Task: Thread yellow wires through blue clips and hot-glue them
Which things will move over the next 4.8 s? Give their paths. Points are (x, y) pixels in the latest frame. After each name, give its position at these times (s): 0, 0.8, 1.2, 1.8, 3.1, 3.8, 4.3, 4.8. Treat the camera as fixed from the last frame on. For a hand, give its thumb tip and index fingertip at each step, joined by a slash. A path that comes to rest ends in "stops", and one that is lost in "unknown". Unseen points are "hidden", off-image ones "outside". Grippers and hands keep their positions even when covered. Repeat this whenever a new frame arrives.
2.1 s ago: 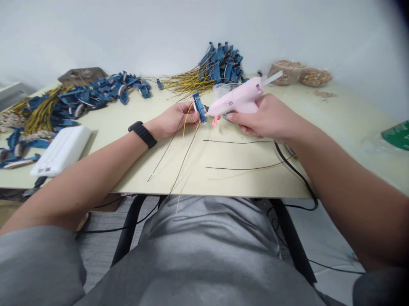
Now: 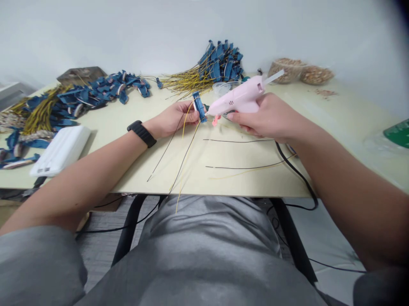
pink hot glue gun: (242, 96) (242, 97) (243, 98) (243, 95) (241, 95) (241, 95) (246, 92) (258, 84)
left hand: (208, 113)/(195, 120) (207, 113)/(195, 120) (209, 112)/(197, 118) (210, 117)/(199, 120) (211, 124)/(206, 124) (212, 124)/(204, 124) (210, 121)/(202, 123) (210, 119)/(202, 122)
right hand: (224, 120)/(240, 119) (222, 121)/(239, 120) (222, 122)/(240, 123) (225, 118)/(233, 121) (226, 117)/(234, 123) (223, 118)/(232, 121) (223, 117)/(235, 117) (231, 109)/(243, 110)

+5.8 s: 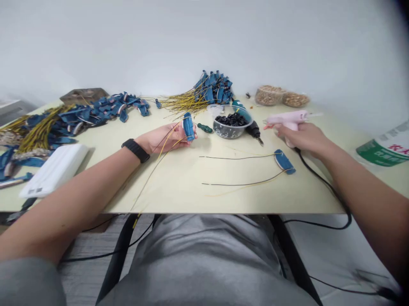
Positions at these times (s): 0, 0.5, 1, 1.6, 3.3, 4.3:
blue clip with yellow wires: (189, 127) (176, 130) (178, 142) (191, 148) (194, 149) (189, 151)
blue clip with yellow wires: (284, 162) (284, 162) (284, 162) (284, 162) (284, 162) (252, 147)
left hand: (189, 136)/(192, 133) (169, 142)/(171, 137) (171, 150)/(171, 151) (191, 161)/(190, 158) (194, 162)/(191, 159) (182, 167)/(188, 161)

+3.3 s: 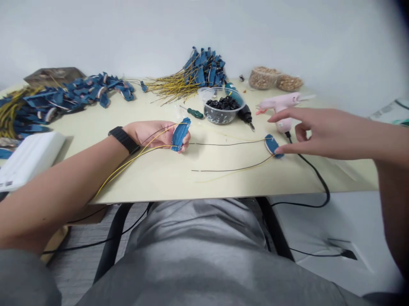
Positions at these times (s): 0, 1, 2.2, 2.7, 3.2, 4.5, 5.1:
blue clip with yellow wires: (181, 134) (176, 137) (176, 123) (183, 125) (185, 125) (243, 141) (244, 140)
blue clip with yellow wires: (273, 146) (241, 130) hidden hidden hidden hidden hidden
left hand: (181, 148)/(179, 146) (169, 153)/(175, 147) (175, 126)/(179, 132) (182, 140)/(186, 134) (183, 142)/(188, 132) (219, 142)/(217, 138) (249, 155)/(247, 130)

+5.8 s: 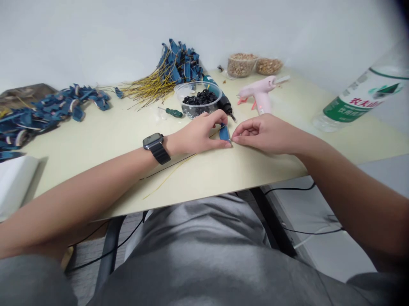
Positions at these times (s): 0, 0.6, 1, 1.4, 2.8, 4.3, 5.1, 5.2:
blue clip with yellow wires: (224, 133) (226, 132) (225, 132) (225, 133) (226, 132) (253, 133) stops
left hand: (232, 148)/(227, 127) (235, 148)/(216, 143) (234, 148)/(216, 145) (231, 148)/(217, 145) (237, 148)/(219, 134) (261, 146)/(248, 134) (263, 141)/(250, 129) (264, 142)/(250, 128)
right hand: (236, 142)/(236, 144) (229, 143)/(233, 144) (228, 143)/(232, 144) (226, 144)/(232, 145) (230, 142)/(233, 145) (270, 128)/(273, 135) (273, 131)/(272, 137) (274, 131)/(272, 137)

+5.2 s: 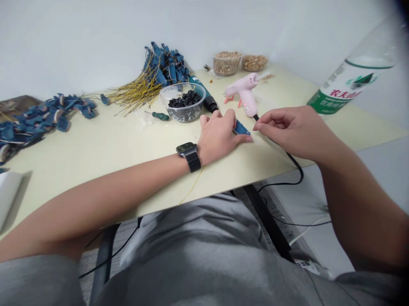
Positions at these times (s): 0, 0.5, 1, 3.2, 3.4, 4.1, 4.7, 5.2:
left hand: (251, 139)/(237, 127) (208, 88)/(196, 99) (125, 85)/(126, 89) (130, 110)/(137, 101) (138, 113)/(147, 112) unknown
right hand: (258, 129)/(257, 134) (238, 164)/(231, 166) (222, 167)/(203, 164) unknown

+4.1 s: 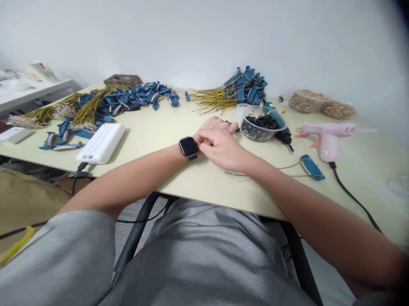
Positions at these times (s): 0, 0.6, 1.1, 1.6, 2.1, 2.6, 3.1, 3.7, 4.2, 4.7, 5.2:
blue clip without wires: hidden hidden hidden hidden (172, 102) (198, 126) (201, 128) (201, 128) (201, 128) (201, 128) (207, 129)
right hand: (202, 144)/(198, 148) (217, 134)/(215, 133) (215, 138)/(213, 134) (215, 138)/(211, 134) (224, 130)/(215, 125) (230, 128)/(229, 123) (228, 131)/(225, 130) (221, 133)/(216, 137) (219, 132)/(212, 133) (227, 127)/(222, 127) (223, 130)/(220, 131)

